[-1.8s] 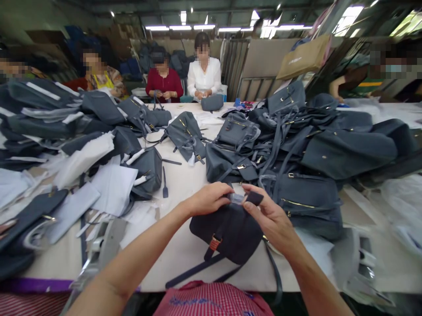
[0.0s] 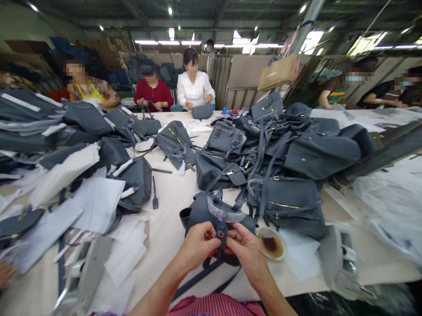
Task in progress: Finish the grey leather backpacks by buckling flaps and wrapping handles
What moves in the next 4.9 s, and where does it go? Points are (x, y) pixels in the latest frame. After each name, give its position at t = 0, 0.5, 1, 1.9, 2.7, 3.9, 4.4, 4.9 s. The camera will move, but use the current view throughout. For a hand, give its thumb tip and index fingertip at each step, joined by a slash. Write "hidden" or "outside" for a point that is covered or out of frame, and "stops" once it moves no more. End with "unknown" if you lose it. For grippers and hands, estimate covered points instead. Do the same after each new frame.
grey leather backpack with plastic-wrapped handle: (218, 221) (220, 221) (219, 220) (220, 217) (220, 221) (225, 214) stops
grey leather tag with thin strap: (222, 237) (225, 235) (224, 234) (229, 235) (218, 250) (228, 216) (225, 217) (222, 218)
white tissue paper sheet: (301, 255) (301, 255) (301, 255) (301, 255) (301, 255) (301, 255) (301, 255) (298, 245)
left hand: (218, 245)/(214, 241) (216, 239)/(217, 244) (221, 249)/(217, 238) (221, 229)/(224, 236) (224, 230)/(220, 239) (225, 217)/(222, 225) unknown
right hand: (220, 236)/(221, 223) (225, 238)/(226, 228) (222, 242)/(225, 237) (228, 252)/(232, 259) (214, 280)/(217, 276) (270, 255)/(267, 240) (298, 258)/(294, 250) (300, 256)/(298, 257)

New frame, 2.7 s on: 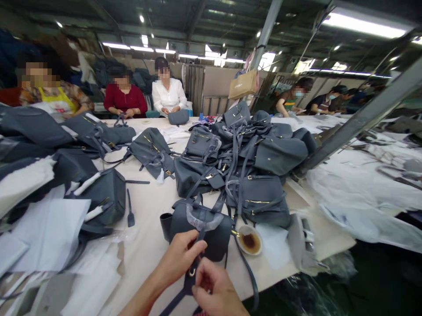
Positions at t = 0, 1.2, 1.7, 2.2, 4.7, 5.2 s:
grey leather backpack with plastic-wrapped handle: (199, 230) (203, 221) (203, 221) (202, 220) (191, 226) (193, 226)
grey leather tag with thin strap: (194, 263) (198, 225) (196, 227) (194, 228) (202, 266) (206, 265)
white tissue paper sheet: (274, 245) (274, 245) (274, 245) (272, 238) (200, 268) (202, 268)
left hand: (203, 239)/(199, 249) (203, 225)/(202, 233) unknown
right hand: (196, 297)/(198, 291) (251, 253)/(246, 240) (274, 251)/(270, 243) (275, 248)/(274, 250) (205, 265)/(205, 255) unknown

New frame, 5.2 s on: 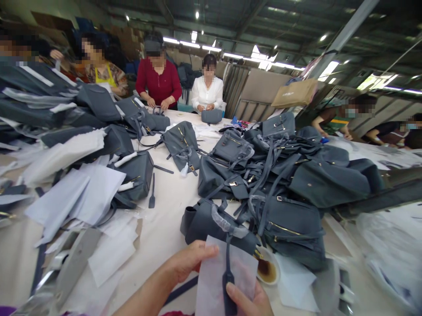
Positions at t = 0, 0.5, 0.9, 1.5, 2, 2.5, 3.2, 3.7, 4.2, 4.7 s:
grey leather tag with thin strap: (228, 276) (232, 279) (231, 274) (231, 240) (230, 238) hidden hidden hidden hidden hidden
white tissue paper sheet: (226, 279) (237, 284) (239, 282) (227, 286) (224, 282) (221, 278) (231, 284) (229, 280) (228, 254) (224, 266)
left hand: (220, 248)/(224, 261) (238, 259)/(235, 256) (242, 253)/(235, 258) (241, 252)/(230, 261) (231, 252)/(224, 256) (219, 265)/(222, 263) (236, 268)/(238, 263) (243, 260)/(235, 260) (226, 260)/(228, 259) (230, 268)/(232, 251)

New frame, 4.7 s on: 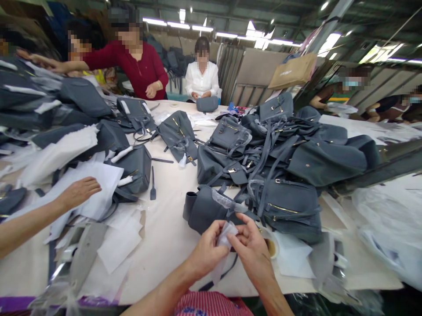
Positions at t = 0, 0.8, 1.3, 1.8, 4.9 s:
grey leather backpack with plastic-wrapped handle: (216, 213) (219, 212) (221, 211) (221, 213) (227, 212)
left hand: (230, 247)/(231, 232) (225, 236)/(225, 235) (230, 229)/(228, 232) (231, 230)/(225, 242) (234, 227)/(226, 230)
right hand: (227, 232)/(235, 215) (226, 230)/(227, 212) (225, 245)/(235, 228) unknown

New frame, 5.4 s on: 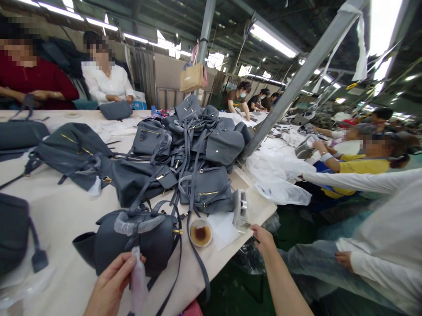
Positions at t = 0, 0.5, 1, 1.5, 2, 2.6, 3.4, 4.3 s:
grey leather backpack with plastic-wrapped handle: (134, 242) (136, 243) (120, 252) (116, 258) stops
white tissue paper sheet: (138, 281) (126, 286) (122, 284) (120, 287) (108, 313) outside (120, 290) outside
left hand: (140, 256)/(141, 260) (130, 258)/(133, 264) (124, 275)/(131, 283) (116, 287)/(115, 271) (111, 282)/(116, 285) (115, 285)/(112, 288) (113, 293)/(130, 278) (114, 280)/(113, 290)

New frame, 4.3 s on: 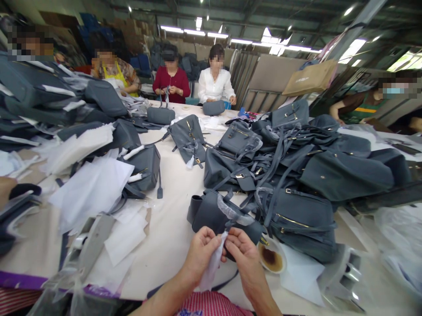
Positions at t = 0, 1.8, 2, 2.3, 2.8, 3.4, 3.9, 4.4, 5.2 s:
grey leather backpack with plastic-wrapped handle: (223, 219) (228, 216) (228, 217) (231, 215) (229, 220) (224, 216) (224, 216) (226, 217) (231, 223)
white tissue paper sheet: (213, 263) (224, 251) (227, 251) (229, 246) (224, 236) (224, 234) (217, 249) (218, 254) (220, 235)
left hand: (223, 236)/(215, 240) (231, 237)/(224, 230) (232, 238)/(225, 231) (234, 233)/(227, 226) (229, 230)/(225, 227) (224, 238)/(229, 231) (222, 231)/(223, 233) (225, 234)/(213, 234) (222, 220)/(229, 201)
right hand: (226, 237)/(226, 232) (382, 289)/(382, 289) (372, 285)/(377, 286) (364, 297)/(367, 299) (271, 263)/(272, 273) (227, 230)/(231, 241) (224, 234)/(225, 232) (225, 234)/(223, 225) (263, 228)/(262, 219)

